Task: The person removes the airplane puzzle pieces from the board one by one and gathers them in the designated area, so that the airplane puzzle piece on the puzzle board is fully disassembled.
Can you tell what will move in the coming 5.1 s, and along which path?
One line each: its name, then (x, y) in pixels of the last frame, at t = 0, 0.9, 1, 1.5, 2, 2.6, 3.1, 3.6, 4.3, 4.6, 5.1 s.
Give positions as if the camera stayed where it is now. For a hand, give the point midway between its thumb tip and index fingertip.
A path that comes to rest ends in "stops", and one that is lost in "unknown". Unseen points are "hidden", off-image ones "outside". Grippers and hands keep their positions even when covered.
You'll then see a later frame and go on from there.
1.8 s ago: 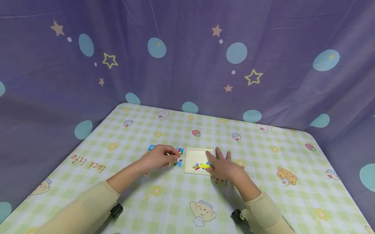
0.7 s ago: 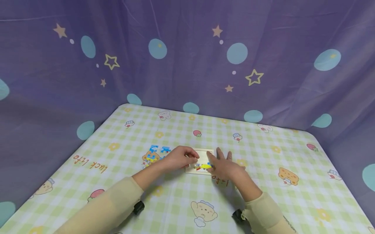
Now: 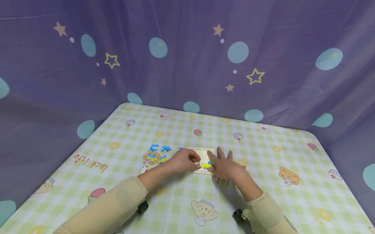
yellow, red and white puzzle piece: (200, 167) (201, 166) (201, 166) (200, 165) (199, 165) (189, 165) (180, 164) (170, 164) (160, 169) stops
left hand: (195, 165) (195, 166) (195, 165) (195, 163) (192, 160) (183, 162) (174, 161) (165, 160) (156, 164) (155, 166) (155, 162)

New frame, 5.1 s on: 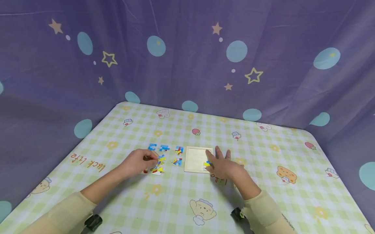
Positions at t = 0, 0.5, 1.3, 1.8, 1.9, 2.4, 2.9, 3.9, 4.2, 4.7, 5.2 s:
left hand: (154, 162) (155, 162) (165, 161) (176, 159) (178, 159) (189, 158) (199, 161) (202, 166) (202, 165) (203, 164) (202, 160)

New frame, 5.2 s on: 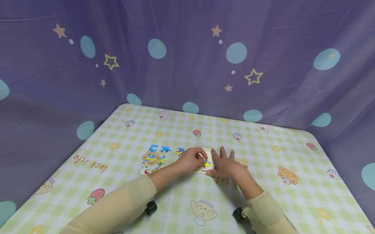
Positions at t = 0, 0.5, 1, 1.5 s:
yellow, blue and white corner puzzle piece: (206, 165) (204, 164) (192, 165) (181, 167)
left hand: (202, 161) (199, 159) (187, 160) (178, 162)

